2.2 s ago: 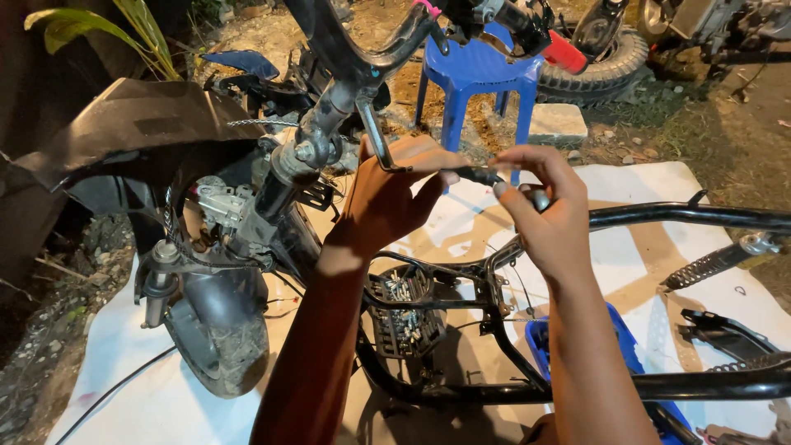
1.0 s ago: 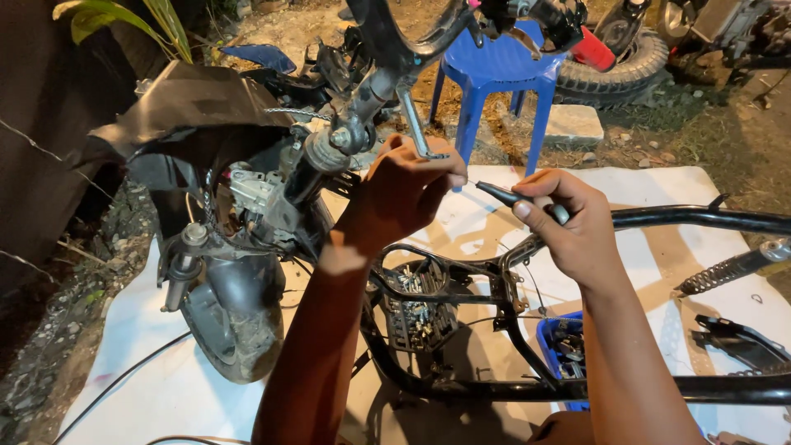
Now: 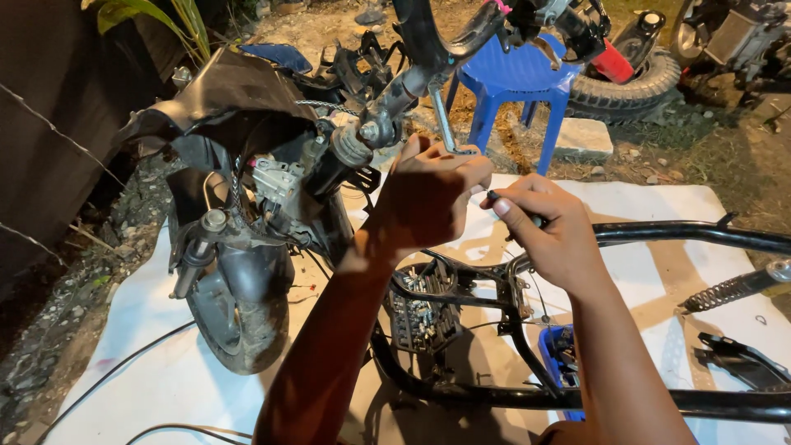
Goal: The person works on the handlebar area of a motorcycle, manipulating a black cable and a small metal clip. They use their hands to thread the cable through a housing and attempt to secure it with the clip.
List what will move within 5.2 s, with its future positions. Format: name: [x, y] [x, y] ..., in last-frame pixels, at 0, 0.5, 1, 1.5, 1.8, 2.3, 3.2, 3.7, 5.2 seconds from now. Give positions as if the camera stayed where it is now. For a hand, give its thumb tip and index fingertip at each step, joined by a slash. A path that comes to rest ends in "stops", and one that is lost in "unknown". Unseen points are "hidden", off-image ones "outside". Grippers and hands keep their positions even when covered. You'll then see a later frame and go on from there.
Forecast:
black cable with curved end sleeve: [492, 198] [494, 203] [496, 204] [508, 200] [511, 196] [516, 198] [517, 207] [525, 195] [538, 199]
red-handled locking pliers: [534, 224] [524, 235] [523, 253] [544, 256] [547, 248] [563, 237] [543, 269] [540, 274] [549, 261]
left hand: [464, 186]/[474, 188] [468, 184]/[473, 184] [483, 204]/[484, 196] [488, 193]/[487, 183] [487, 189]/[484, 184] [517, 205]/[516, 186] [521, 216]/[514, 195] [528, 191]/[527, 180] [538, 207]/[532, 186]
right hand: [496, 205]/[490, 202] [499, 212]/[489, 212] [512, 205]/[498, 212] [538, 219]/[523, 221] [535, 219]/[525, 224] [533, 218]/[528, 219] [533, 216]/[528, 231] [550, 204]/[532, 232] [640, 178]/[542, 182]

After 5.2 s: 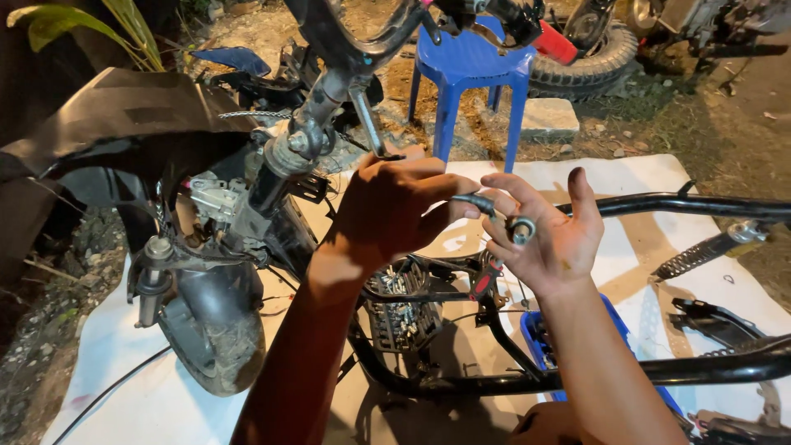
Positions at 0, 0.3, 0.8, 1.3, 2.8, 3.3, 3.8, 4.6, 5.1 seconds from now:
black cable with curved end sleeve: [476, 201] [463, 215] [440, 206] [432, 217] [457, 197] [445, 179] [447, 178] [450, 178] [453, 171]
red-handled locking pliers: [497, 262] [493, 265] [521, 270] [501, 285] [494, 286] stops
left hand: [476, 210]/[469, 188] [449, 201]/[461, 182] [415, 197]/[418, 199] [406, 202]/[429, 200] [436, 187]/[428, 188] [431, 172]/[426, 170] [429, 172]/[428, 167] [432, 176]/[427, 172] [434, 169]/[425, 164]
right hand: [585, 167]/[489, 179] [514, 185]/[481, 190] [499, 243]/[488, 220] [481, 261]/[491, 250] [479, 180]/[457, 188] [466, 188]/[460, 174] [474, 190]/[470, 163] [469, 196]/[464, 199] [467, 185]/[476, 192]

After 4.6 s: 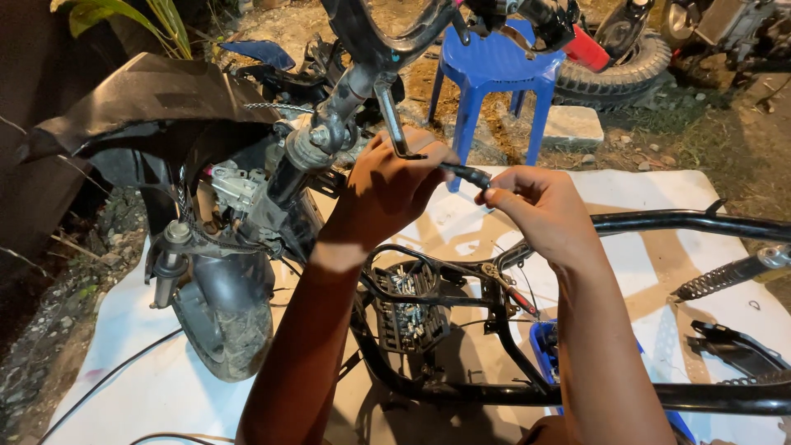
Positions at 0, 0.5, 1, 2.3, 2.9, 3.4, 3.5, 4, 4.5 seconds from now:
black cable with curved end sleeve: [470, 176] [472, 169] [486, 176] [470, 177] [459, 171] [465, 168] stops
left hand: [452, 173]/[448, 168] [455, 165]/[446, 161] [480, 187]/[488, 161] [474, 192]/[471, 158] [446, 178]/[455, 162] [440, 171]/[465, 158] [437, 173]/[466, 158] [476, 189]/[462, 167] [461, 180]/[460, 157]
right hand: [487, 195]/[482, 198] [486, 184]/[494, 192] [486, 187]/[499, 176] [586, 132]/[495, 151] [572, 133]/[492, 153] [482, 175]/[487, 159] [483, 175]/[490, 163] [490, 169]/[496, 163] [494, 167]/[499, 165]

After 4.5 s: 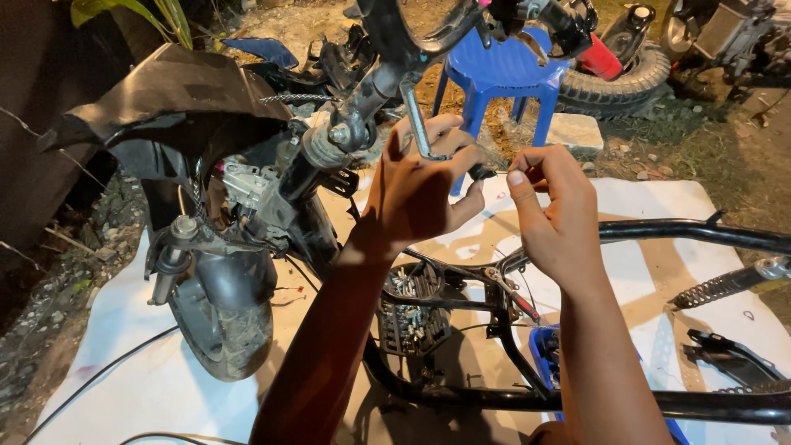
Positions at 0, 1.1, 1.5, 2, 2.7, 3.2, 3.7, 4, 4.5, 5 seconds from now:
black cable with curved end sleeve: [482, 173] [476, 173] [478, 166] [478, 168] [475, 172] [473, 173] [473, 152] [470, 151] [466, 152] [474, 156]
left hand: [477, 186]/[478, 162] [464, 187]/[456, 169] [435, 168]/[421, 173] [435, 179]/[440, 150] [454, 176]/[441, 168] [451, 173]/[447, 162] [413, 160]/[434, 137] [417, 151]/[431, 132] stops
right hand: [512, 173]/[516, 171] [539, 161]/[539, 163] [560, 150]/[560, 153] [560, 150]/[560, 152] [554, 157]/[554, 154] [595, 144]/[508, 144] [476, 187]/[448, 188] [413, 270]/[410, 237] [419, 306]/[433, 249] [439, 298]/[442, 239]

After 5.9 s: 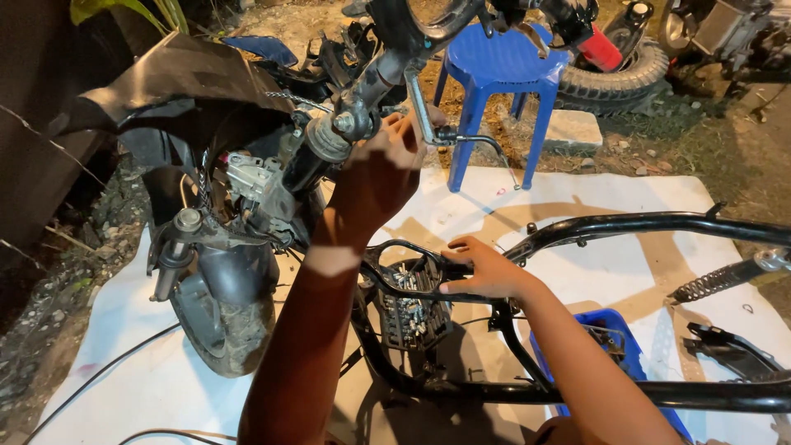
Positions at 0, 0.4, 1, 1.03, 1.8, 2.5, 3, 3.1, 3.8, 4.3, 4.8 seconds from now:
black cable with curved end sleeve: [480, 138] [477, 133] [513, 130] [514, 130] [524, 115] [527, 111] [514, 127] [511, 128] [503, 152] [526, 142] [542, 138]
left hand: [424, 132]/[435, 111] [422, 130]/[429, 111] [415, 138]/[412, 107] [415, 139]/[417, 106] [415, 126]/[405, 101] [437, 139]/[420, 111] [445, 171]/[412, 138] [399, 149]/[408, 141] [415, 177]/[402, 166] [412, 170]/[407, 152] [444, 169]/[447, 152]
right hand: [445, 291]/[444, 255] [466, 187]/[453, 155] [507, 128]/[509, 126] [508, 127]/[510, 125] [520, 118]/[509, 103] [529, 112]/[513, 98] [514, 130]/[497, 116] [513, 134]/[494, 118] [503, 166]/[487, 150] [532, 148]/[512, 134] [545, 142]/[530, 127]

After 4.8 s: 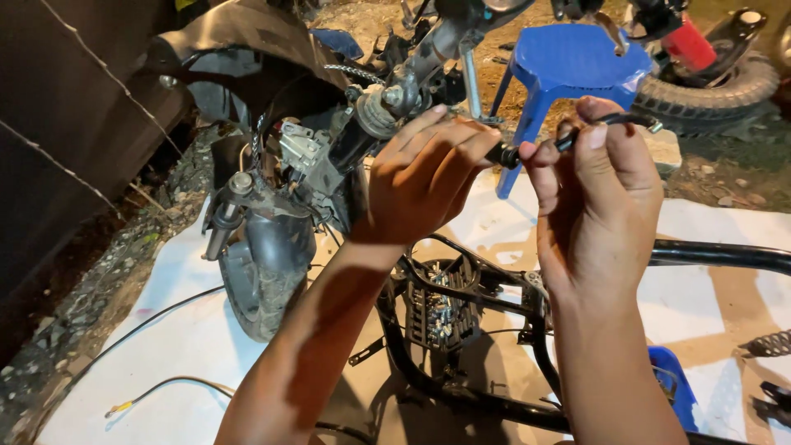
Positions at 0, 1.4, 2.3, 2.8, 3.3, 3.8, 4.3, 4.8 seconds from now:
black cable with curved end sleeve: [599, 122] [564, 133] [578, 133] [595, 133] [582, 132] [577, 136] [564, 147] [553, 154]
left hand: [488, 148]/[492, 128] [527, 166]/[517, 143] [538, 158]/[529, 155] [548, 165]/[542, 151] [542, 145]/[534, 144] [529, 164]/[539, 145] [521, 174]/[537, 140] [522, 167]/[528, 142]
right hand: [601, 127]/[588, 111] [579, 138]/[563, 124] [584, 141]/[569, 127] [586, 138]/[584, 133] [571, 138]/[578, 126] [569, 135]/[583, 134] [551, 142]/[567, 147] [539, 155]/[560, 151]

